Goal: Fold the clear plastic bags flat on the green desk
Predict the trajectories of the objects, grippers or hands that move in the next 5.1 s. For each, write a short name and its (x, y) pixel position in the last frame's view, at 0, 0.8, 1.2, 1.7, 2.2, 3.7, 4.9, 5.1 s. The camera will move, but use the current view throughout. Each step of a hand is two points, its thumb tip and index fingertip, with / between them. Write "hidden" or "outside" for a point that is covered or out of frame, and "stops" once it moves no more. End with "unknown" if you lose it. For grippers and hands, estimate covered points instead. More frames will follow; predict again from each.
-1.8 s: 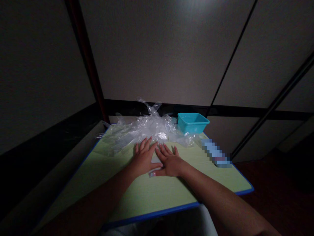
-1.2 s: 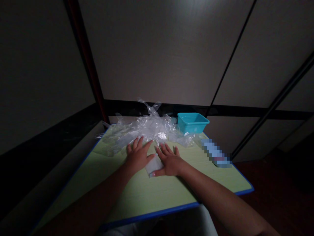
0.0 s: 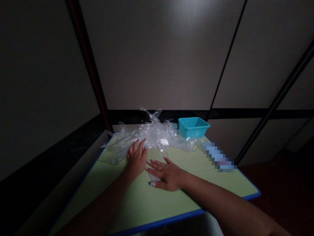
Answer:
small folded clear plastic bag: (154, 174) (153, 177) (153, 174) (154, 180) hidden (158, 171) stops
left hand: (145, 148)/(146, 140) (144, 148)/(145, 140) (143, 148)/(144, 140) (144, 148)/(145, 140) (143, 148)/(144, 140) (158, 183)/(157, 148) unknown

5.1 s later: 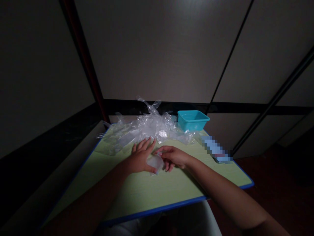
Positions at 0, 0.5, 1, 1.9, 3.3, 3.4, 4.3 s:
small folded clear plastic bag: (156, 163) (155, 163) (155, 160) (157, 147) (162, 146) (165, 141) (206, 119)
left hand: (156, 174)/(155, 141) (159, 156)/(157, 145) (157, 151)/(157, 154) (156, 144)/(156, 142) unknown
right hand: (158, 155)/(155, 154) (158, 157)/(158, 161) (160, 155)/(160, 158) (161, 145)/(163, 147) (165, 141)/(167, 144) (171, 137)/(171, 139) (213, 119)/(209, 123)

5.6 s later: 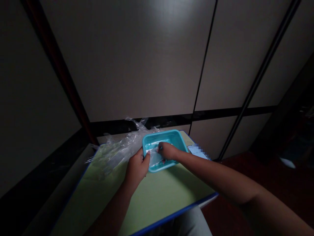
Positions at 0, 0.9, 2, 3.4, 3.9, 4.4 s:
teal plastic tub: (165, 149) (161, 149) (190, 129) (177, 135) stops
clear glove-shaped plastic bag: hidden hidden hidden (135, 145) (145, 172) (145, 168)
left hand: (150, 153)/(151, 152) (147, 152)/(148, 150) (131, 160)/(128, 153) (122, 151)/(131, 149) (133, 160)/(144, 159) (139, 163)/(138, 160)
right hand: (158, 151)/(159, 152) (154, 154)/(159, 148) (191, 133)/(192, 132) (140, 128)/(143, 130) (147, 158)/(152, 159) (153, 152)/(157, 153)

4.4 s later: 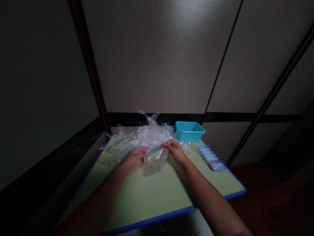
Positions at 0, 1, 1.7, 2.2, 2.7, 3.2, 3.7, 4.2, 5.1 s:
clear glove-shaped plastic bag: (155, 160) (158, 155) (154, 158) (154, 153) (156, 162) (156, 159) (155, 158) (158, 149) (156, 157)
left hand: (150, 154)/(149, 151) (153, 157)/(153, 156) (147, 147)/(147, 151) (141, 143)/(141, 146) (149, 148)/(149, 152) (148, 148)/(148, 152) (144, 145)/(145, 148) (148, 151)/(147, 150) (146, 148)/(143, 148)
right hand: (165, 145)/(168, 147) (169, 140)/(171, 143) (160, 156)/(158, 154) (170, 145)/(170, 146) (167, 142)/(163, 147) (162, 152)/(167, 151) (161, 151)/(164, 152) (171, 138)/(171, 142) (173, 140)/(163, 142)

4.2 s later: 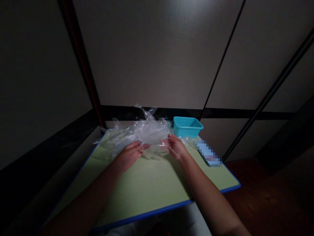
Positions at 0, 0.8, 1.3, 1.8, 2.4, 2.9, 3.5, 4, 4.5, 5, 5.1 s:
clear glove-shaped plastic bag: (154, 144) (152, 152) (154, 149) (155, 151) (157, 158) (157, 172) (153, 178) (158, 177) (154, 178) stops
left hand: (144, 146)/(142, 145) (141, 143)/(139, 143) (138, 142)/(137, 143) (137, 144)/(139, 146) (139, 149)/(140, 155) (142, 150)/(145, 160) (144, 151)/(140, 152) (162, 189)/(163, 162) (159, 189)/(159, 159) (170, 186)/(172, 164) (171, 185)/(171, 163)
right hand: (168, 133)/(168, 137) (170, 135)/(160, 137) (173, 133)/(163, 132) (181, 128)/(165, 132) (175, 134)/(167, 135) (171, 141)/(165, 144) (168, 160)/(172, 162) (171, 152)/(174, 152) (159, 163)/(160, 148) (160, 180)/(164, 156) (160, 180)/(164, 156)

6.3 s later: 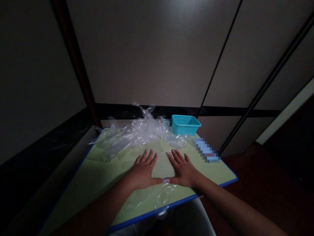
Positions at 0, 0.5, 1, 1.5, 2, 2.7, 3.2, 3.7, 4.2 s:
clear glove-shaped plastic bag: (158, 178) (158, 178) (159, 178) (156, 177) (156, 171) (159, 175) (159, 176) (157, 176) (149, 171)
left hand: (164, 181)/(158, 155) (163, 186)/(157, 155) (162, 176)/(155, 151) (152, 164)/(146, 149) (161, 174)/(160, 154) (160, 188)/(158, 156) (158, 163)/(162, 152) (157, 169)/(161, 157) (140, 148)/(138, 146)
right hand: (168, 182)/(169, 154) (159, 177)/(156, 158) (172, 159)/(171, 146) (164, 171)/(162, 152) (165, 165)/(165, 148) (172, 188)/(170, 167) (169, 196)/(165, 170) outside/(148, 203) (161, 147)/(159, 142)

